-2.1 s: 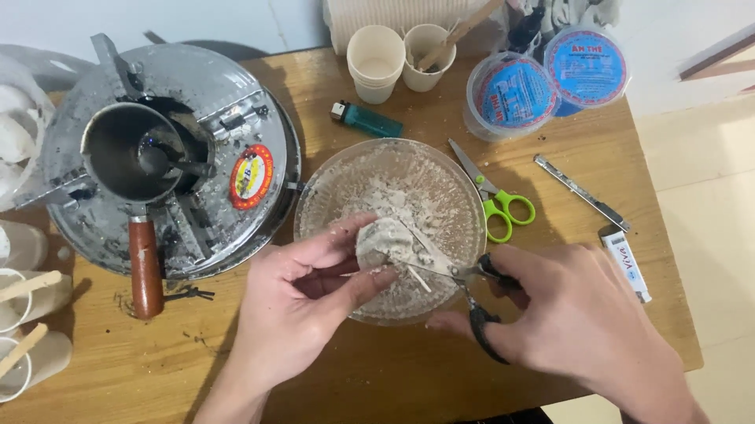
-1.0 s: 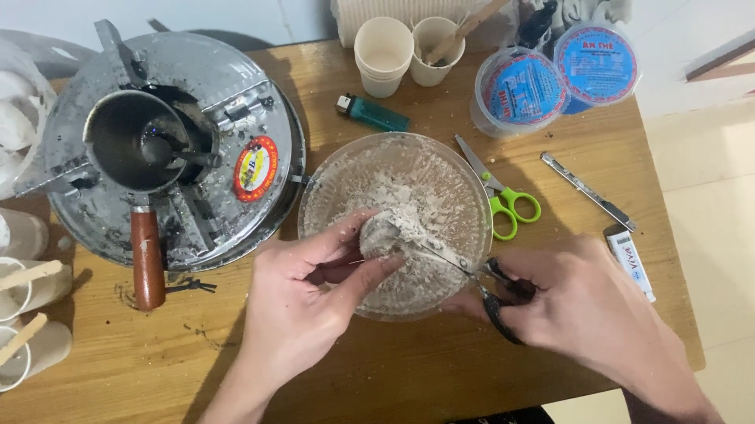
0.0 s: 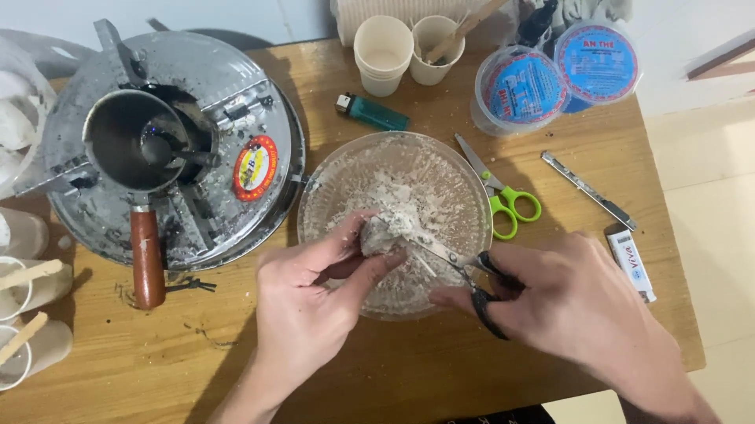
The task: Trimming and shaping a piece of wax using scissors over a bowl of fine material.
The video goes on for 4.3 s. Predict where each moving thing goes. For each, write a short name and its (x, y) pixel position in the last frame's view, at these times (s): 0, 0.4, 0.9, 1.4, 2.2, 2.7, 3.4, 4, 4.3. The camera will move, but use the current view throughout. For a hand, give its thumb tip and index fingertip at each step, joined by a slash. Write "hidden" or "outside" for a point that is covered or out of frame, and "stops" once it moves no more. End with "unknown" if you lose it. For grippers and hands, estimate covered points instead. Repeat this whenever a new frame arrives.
grey-white wax piece with wick: (381, 236) (390, 238) (385, 240) (398, 237) (403, 243) (394, 241) (392, 242) (399, 242) (398, 248)
black-handled scissors: (465, 267) (479, 269) (470, 278) (490, 278) (479, 283) (482, 280) (480, 278) (477, 263) (471, 259)
left hand: (393, 256)/(384, 222) (394, 257)/(383, 218) (377, 249)/(364, 216) (370, 246)/(375, 221) (368, 258)/(383, 231) (377, 252)/(353, 223) (389, 258)/(363, 213) (407, 278)/(390, 225) (408, 274)/(394, 233)
right hand: (442, 301)/(518, 298) (447, 315)/(534, 301) (441, 310)/(517, 300) (456, 318)/(549, 304) (446, 318)/(536, 304) (449, 341)/(532, 315) (452, 307)/(517, 306) (460, 292)/(533, 276) (448, 279)/(517, 254)

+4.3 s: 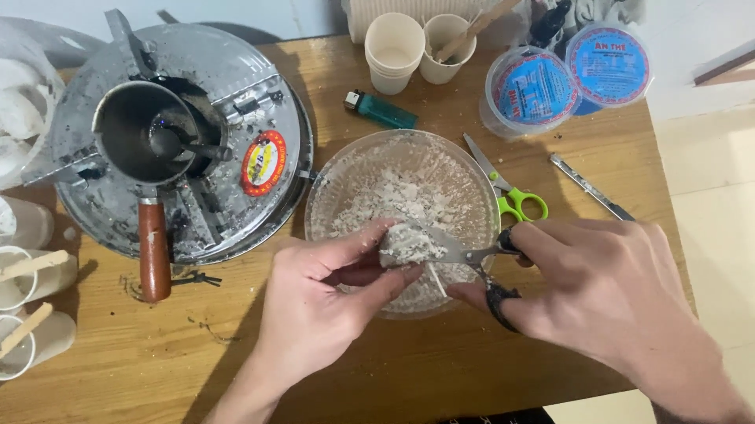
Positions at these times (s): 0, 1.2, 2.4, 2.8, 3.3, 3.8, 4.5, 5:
grey-white wax piece with wick: (406, 246) (390, 224) (410, 226) (400, 222) (393, 222) (403, 237) (395, 223) (397, 214)
black-handled scissors: (478, 259) (489, 271) (479, 274) (476, 277) (480, 283) (471, 274) (474, 284) (478, 276)
left hand: (415, 272)/(402, 231) (411, 247)/(379, 266) (410, 251)/(422, 230) (398, 253)/(393, 199) (387, 251)/(382, 202) (389, 253)/(394, 277) (389, 249)/(394, 221) (393, 250)/(383, 192)
right hand: (454, 279)/(525, 256) (461, 295)/(549, 295) (442, 311)/(514, 301) (446, 303)/(518, 303) (448, 318)/(535, 314) (434, 333)/(522, 303) (439, 320)/(523, 315) (443, 313)/(529, 308)

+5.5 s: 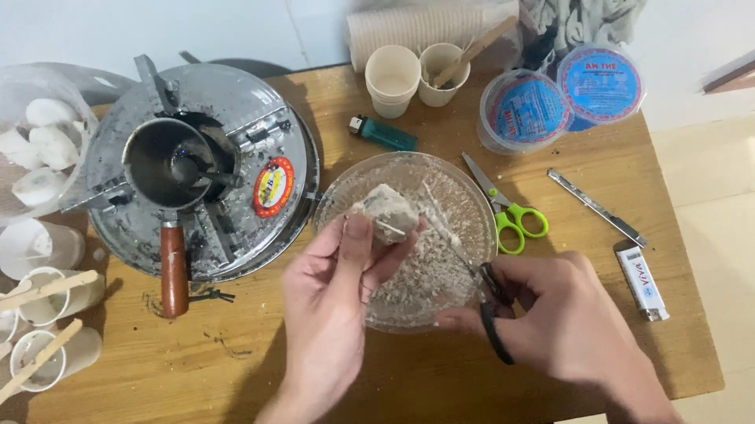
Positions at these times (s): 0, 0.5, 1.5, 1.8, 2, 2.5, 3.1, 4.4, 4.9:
grey-white wax piece with wick: (388, 214) (406, 229) (398, 230) (399, 233) (392, 227) (389, 218) (414, 230) (403, 218) (406, 224)
black-handled scissors: (477, 276) (465, 275) (464, 294) (459, 295) (455, 299) (465, 294) (472, 290) (462, 287) (476, 294)
clear plastic bowl of wax shavings: (406, 241) (406, 241) (406, 241) (405, 237) (406, 236) (406, 231) (409, 228) (407, 225) (409, 222)
left hand: (359, 224)/(396, 215) (388, 237)/(392, 196) (375, 241)/(410, 244) (381, 250)/(410, 245) (375, 242)/(402, 234) (378, 236)/(403, 259) (412, 257)/(414, 233) (401, 234)/(394, 284) (393, 238)/(413, 248)
right hand: (439, 321)/(517, 320) (436, 315)/(523, 312) (424, 345)/(502, 336) (430, 328)/(506, 338) (424, 325)/(502, 338) (430, 334)/(513, 338) (436, 320)/(522, 335) (433, 306)/(510, 332) (441, 334)/(532, 340)

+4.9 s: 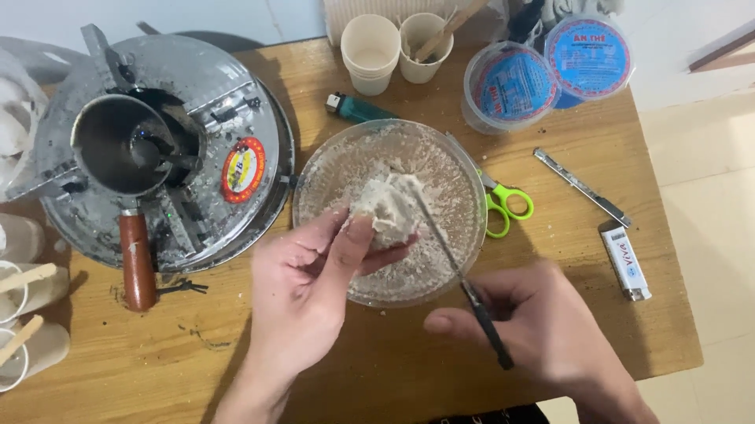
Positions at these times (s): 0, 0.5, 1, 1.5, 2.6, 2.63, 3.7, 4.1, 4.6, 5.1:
grey-white wax piece with wick: (385, 210) (397, 221) (387, 210) (395, 227) (402, 255) (402, 254) (389, 238) (381, 218) (372, 211) (405, 253)
black-handled scissors: (461, 280) (453, 279) (448, 283) (455, 296) (446, 295) (446, 295) (440, 302) (432, 288) (435, 286) (448, 308)
left hand: (370, 225)/(394, 235) (396, 247)/(409, 242) (384, 237)/(384, 218) (388, 256)/(360, 216) (387, 277)/(370, 232) (387, 276)/(372, 230) (379, 269)/(361, 216) (384, 252)/(355, 200) (372, 242)/(350, 193) (393, 277)/(382, 227)
right hand: (425, 322)/(518, 327) (411, 317)/(497, 329) (412, 311)/(494, 327) (411, 323)/(496, 330) (401, 335)/(497, 336) (404, 330)/(497, 333) (396, 346)/(484, 332) (398, 326)/(489, 325) (402, 320)/(492, 328) (402, 360)/(472, 335)

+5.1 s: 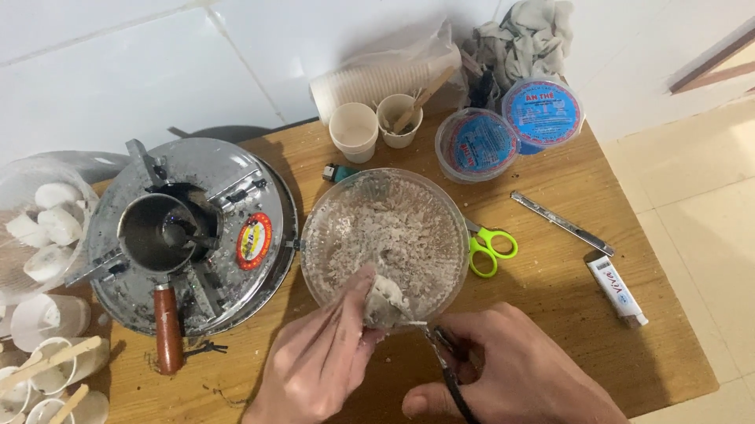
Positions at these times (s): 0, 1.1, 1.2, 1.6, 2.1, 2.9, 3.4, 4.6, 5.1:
grey-white wax piece with wick: (383, 303) (371, 288) (380, 296) (393, 306) (376, 272) (388, 299) (375, 272) (356, 247) (370, 259)
black-handled scissors: (438, 349) (437, 327) (437, 342) (445, 338) (437, 323) (444, 348) (431, 315) (453, 270) (460, 252)
left hand: (375, 325)/(362, 282) (367, 308)/(346, 267) (372, 316)/(361, 270) (379, 325)/(370, 281) (366, 297)/(353, 258) (372, 308)/(370, 271) (362, 291)/(356, 258) (329, 234)/(363, 229) (346, 236)/(366, 251)
right hand: (398, 402)/(462, 374) (402, 386)/(476, 363) (400, 397)/(468, 365) (410, 397)/(486, 375) (408, 346)/(490, 353) (401, 399)/(474, 372) (404, 344)/(485, 348) (440, 302)/(483, 279) (450, 291)/(503, 257)

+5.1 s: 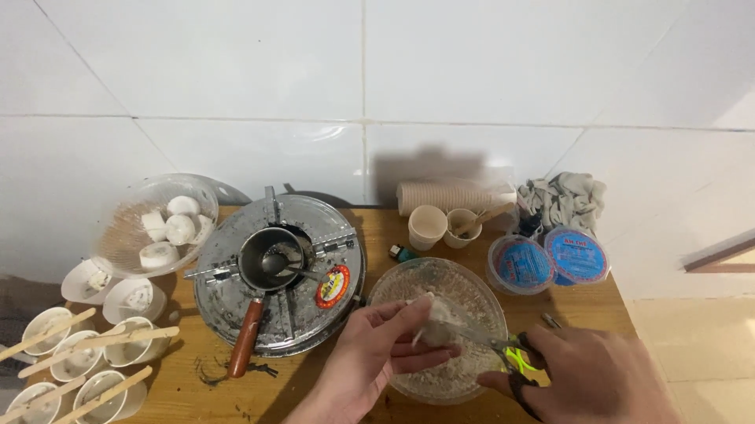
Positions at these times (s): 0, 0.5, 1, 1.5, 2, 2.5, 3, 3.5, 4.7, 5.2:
grey-white wax piece with wick: (438, 324) (431, 295) (410, 286) (424, 304) (440, 322) (448, 344) (428, 327) (443, 354) (433, 337) (436, 331)
black-handled scissors: (497, 346) (498, 352) (487, 364) (486, 374) (506, 395) (484, 393) (477, 397) (482, 395) (472, 386) (495, 375)
left hand: (426, 301)/(434, 318) (413, 279)/(434, 285) (392, 276)/(419, 272) (427, 313)/(433, 303) (446, 346)/(441, 308) (450, 368)/(439, 320) (429, 348)/(422, 311) (442, 376)/(432, 343) (432, 351)/(427, 316) (437, 357)/(429, 313)
right hand: (484, 377)/(532, 362) (487, 377)/(543, 374) (465, 393)/(529, 397) (506, 406)/(531, 404) outside outside/(506, 422) outside outside (441, 411)/(517, 419) (453, 411)/(540, 414)

